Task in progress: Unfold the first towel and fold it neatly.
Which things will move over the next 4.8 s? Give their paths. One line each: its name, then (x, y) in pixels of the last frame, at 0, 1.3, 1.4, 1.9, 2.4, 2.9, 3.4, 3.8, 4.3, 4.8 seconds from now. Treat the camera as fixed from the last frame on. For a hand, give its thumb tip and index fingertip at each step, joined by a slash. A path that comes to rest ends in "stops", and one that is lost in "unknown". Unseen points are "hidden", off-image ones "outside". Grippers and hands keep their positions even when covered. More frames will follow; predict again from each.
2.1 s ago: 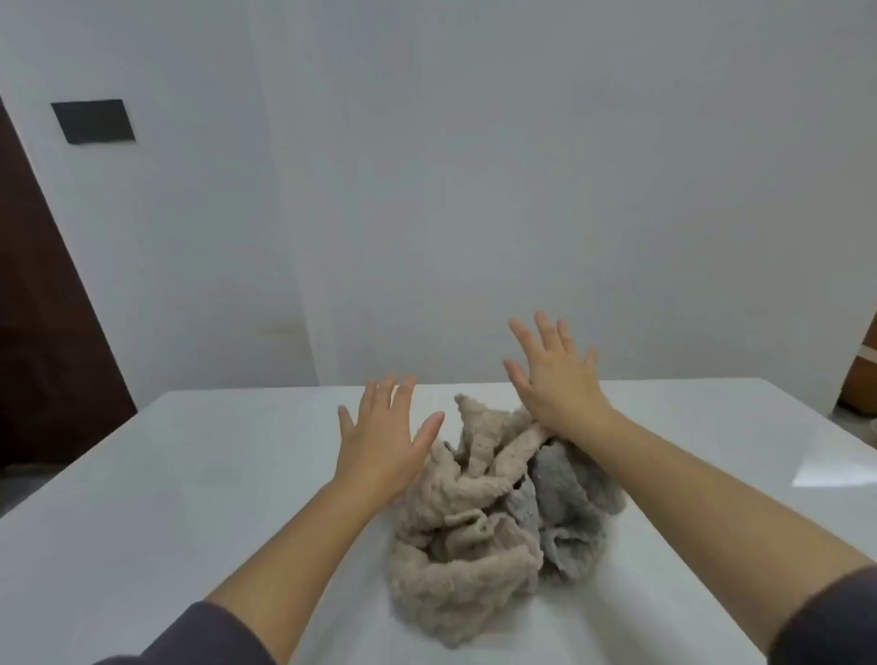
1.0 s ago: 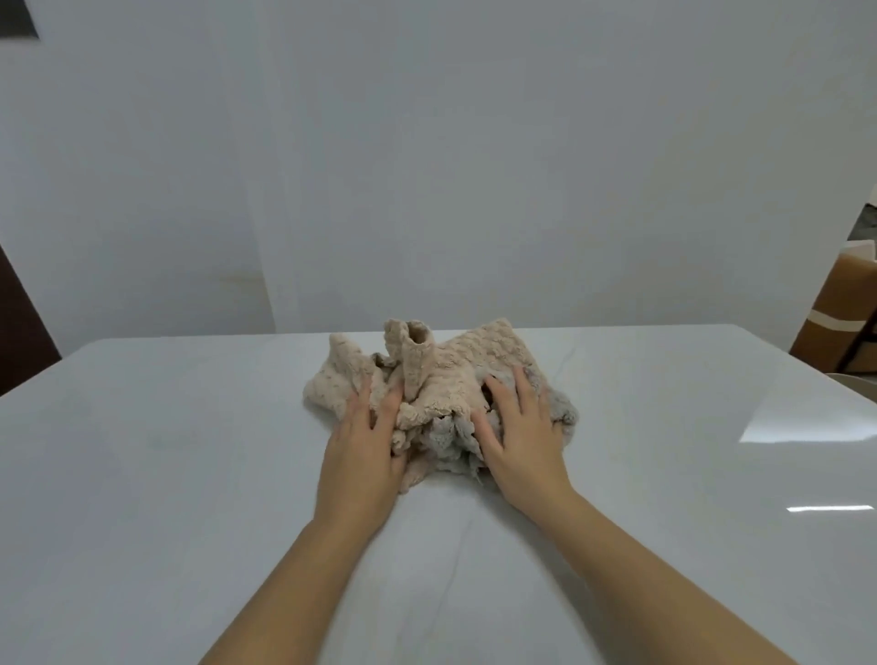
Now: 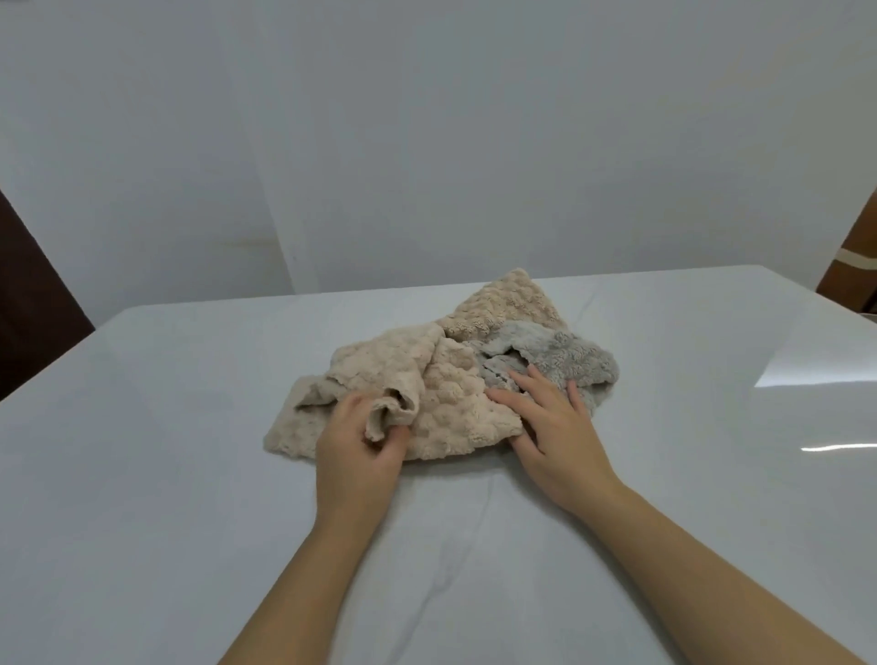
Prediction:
beige textured towel: (377, 377) (379, 321) (376, 358) (492, 400) (501, 580) (508, 585) (502, 587) (494, 541) (481, 557) (484, 577)
pile of beige and gray towels: (473, 373) (553, 514) (553, 514) (553, 514) (553, 514) (466, 375) (448, 358) stops
left hand: (402, 416)/(403, 419) (315, 222)/(383, 200) (291, 182)/(320, 165) (367, 265)/(377, 261) (441, 611)/(394, 644) (471, 427)/(465, 395) (446, 466)/(436, 462) (451, 461)/(450, 456) (477, 640)/outside outside
right hand: (515, 421)/(485, 385) (443, 297)/(394, 232) (448, 294)/(440, 280) (617, 262)/(650, 249) (590, 625)/(617, 663) (505, 417)/(492, 384) (510, 445)/(515, 440) (523, 439)/(520, 439) (513, 512)/(509, 471) (519, 565)/(507, 478)

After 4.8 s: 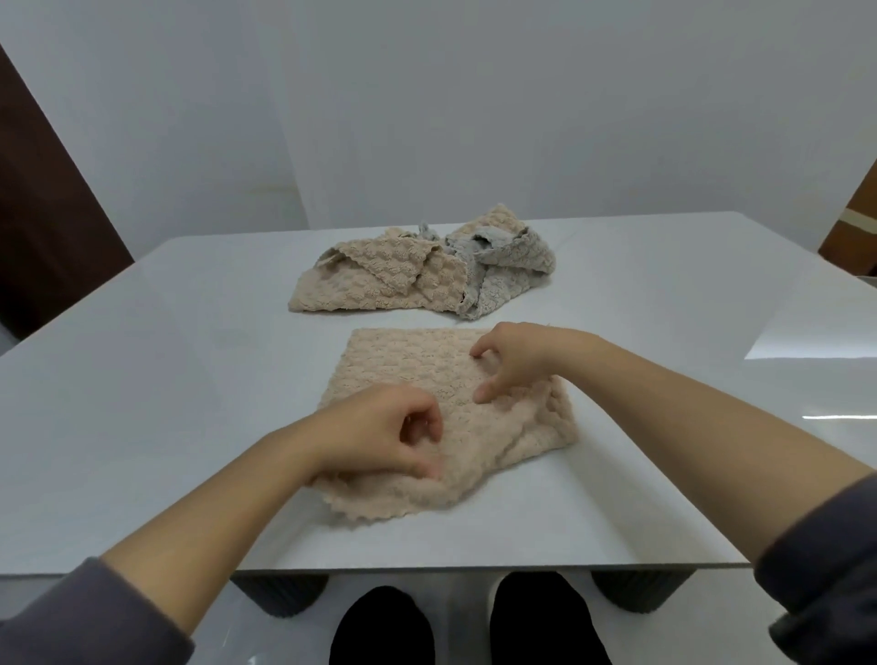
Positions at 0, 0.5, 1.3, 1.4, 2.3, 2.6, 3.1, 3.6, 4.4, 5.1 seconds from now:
beige textured towel: (445, 411) (454, 431) (459, 436) (458, 436) (453, 430) stops
left hand: (444, 477)/(438, 442) (427, 390)/(412, 347) (403, 352)/(387, 325) (381, 354)/(356, 329) (383, 381)/(357, 349) (439, 416)/(428, 369) (388, 421)/(373, 376) (381, 419)/(356, 377) (391, 438)/(375, 391) (388, 528)/(380, 517)
right hand: (469, 398)/(470, 351) (452, 382)/(469, 340) (486, 348)/(486, 322) (508, 345)/(515, 321) (484, 375)/(488, 341) (483, 376)/(488, 341) (429, 395)/(429, 350) (508, 412)/(514, 370) (509, 437)/(514, 387) (502, 515)/(491, 480)

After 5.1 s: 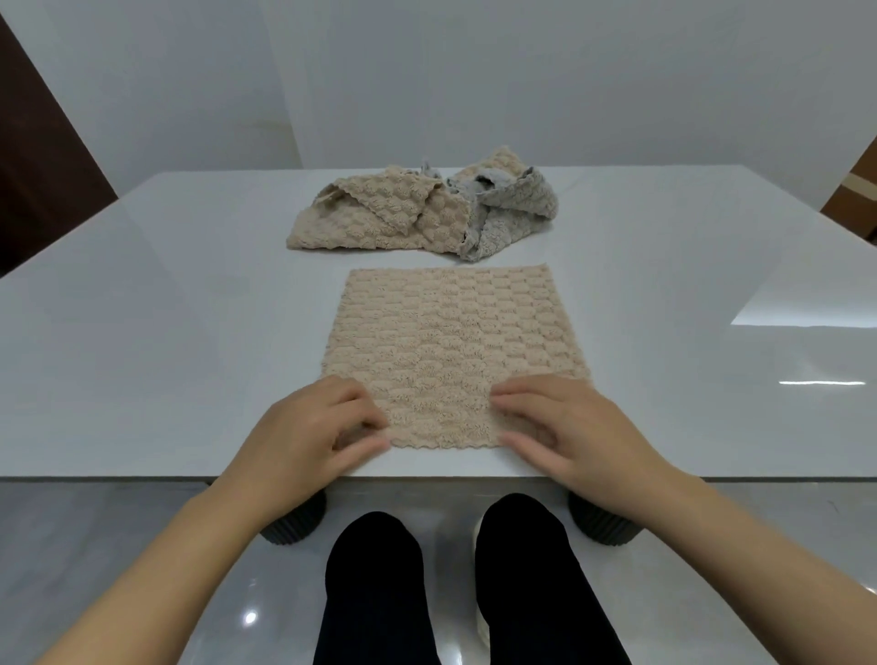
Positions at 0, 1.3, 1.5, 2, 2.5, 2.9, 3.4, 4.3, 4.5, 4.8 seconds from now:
beige textured towel: (452, 357) (456, 333) (454, 320) (453, 321) (453, 320) (453, 320) (455, 325) (456, 328) (449, 327) (444, 324)
left hand: (392, 441)/(383, 433) (340, 312)/(335, 335) (349, 288)/(339, 306) (360, 278)/(356, 282) (349, 267)/(340, 246) (442, 306)/(440, 271) (405, 274)/(408, 269) (411, 270)/(405, 274) (394, 267)/(388, 276) (374, 263)/(370, 271)
right hand: (498, 432)/(488, 404) (563, 298)/(551, 312) (555, 281)/(573, 298) (542, 265)/(536, 260) (550, 266)/(549, 242) (476, 302)/(473, 272) (507, 269)/(497, 265) (508, 268)/(505, 273) (508, 265)/(495, 256) (434, 298)/(433, 270)

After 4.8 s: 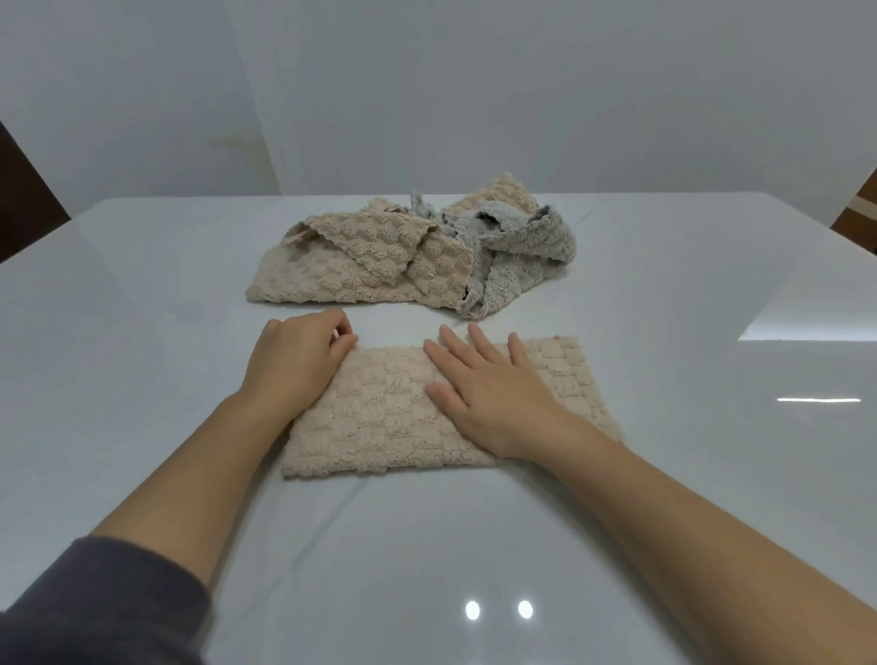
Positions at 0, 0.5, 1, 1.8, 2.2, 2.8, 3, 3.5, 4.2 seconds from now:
left hand: (351, 328)/(346, 336) (402, 378)/(400, 329) (400, 377)/(389, 329) (434, 386)/(431, 338) (362, 388)/(350, 342) (360, 390)/(350, 343) (361, 391)/(351, 345) (462, 391)/(451, 339) (371, 393)/(352, 345)
right hand: (429, 380)/(426, 336) (440, 376)/(438, 332) (459, 374)/(461, 328) (486, 376)/(489, 333) (486, 373)/(491, 331) (452, 387)/(453, 341) (508, 382)/(515, 339) (509, 385)/(517, 340) (448, 371)/(456, 317)

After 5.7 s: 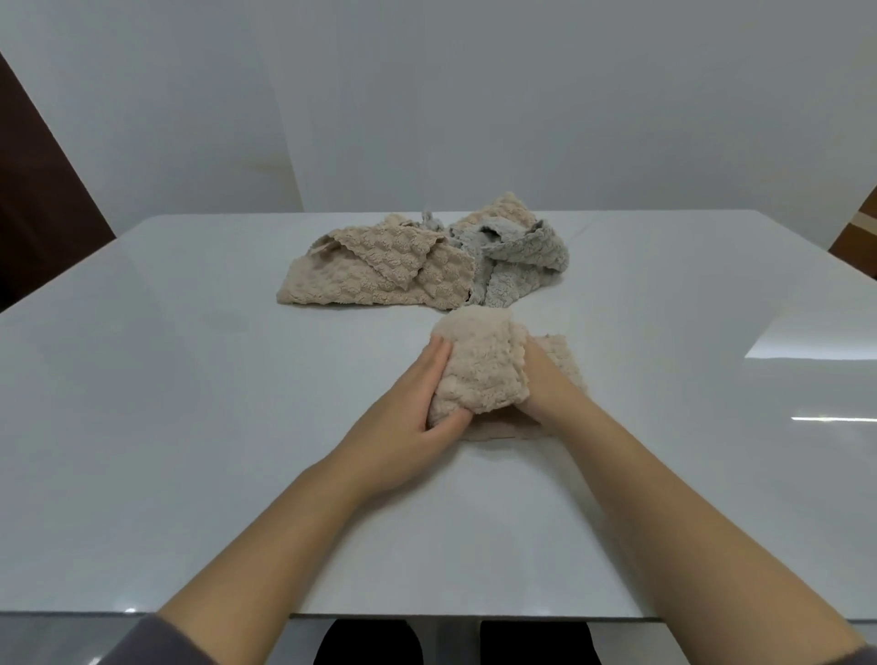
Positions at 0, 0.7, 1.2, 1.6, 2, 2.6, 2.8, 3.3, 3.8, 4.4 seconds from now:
beige textured towel: (493, 373) (529, 369) (531, 377) (519, 379) (520, 384) (503, 405) (502, 417) (499, 434) (506, 424) (492, 425)
left hand: (468, 406)/(447, 331) (522, 397)/(498, 332) (527, 428)/(505, 348) (487, 408)/(472, 347) (474, 395)/(464, 331) (444, 350)/(440, 332) (452, 372)/(449, 365) (449, 398)/(440, 390) (453, 405)/(475, 404) (428, 404)/(448, 405)
right hand: (473, 365)/(472, 351) (558, 347)/(547, 293) (557, 328)/(561, 297) (507, 347)/(515, 318) (488, 348)/(496, 321) (479, 363)/(467, 334) (485, 363)/(468, 329) (477, 373)/(458, 342) (473, 371)/(452, 345) (478, 372)/(462, 343)

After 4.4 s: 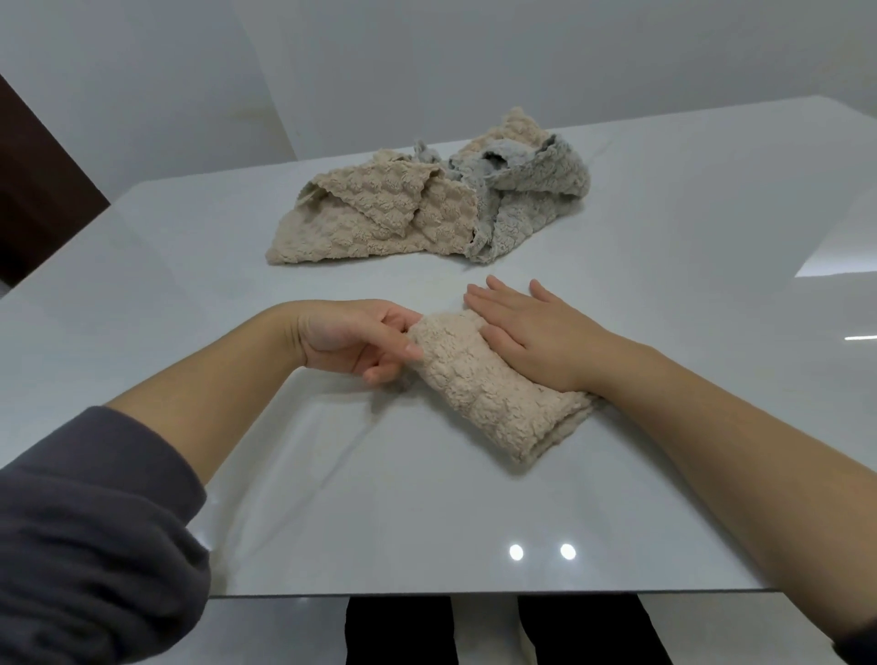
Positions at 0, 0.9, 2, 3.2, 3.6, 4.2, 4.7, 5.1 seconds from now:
beige textured towel: (504, 381) (496, 342) (497, 342) (493, 339) (494, 340) (494, 346) stops
left hand: (426, 366)/(451, 364) (437, 291)/(426, 271) (417, 402)/(422, 387) unknown
right hand: (486, 323)/(467, 291) (480, 304)/(483, 267) (486, 307)/(485, 275) (484, 307)/(490, 271) (484, 309)/(491, 271) (486, 307)/(496, 265) (520, 299)/(524, 247) (501, 334)/(504, 285)

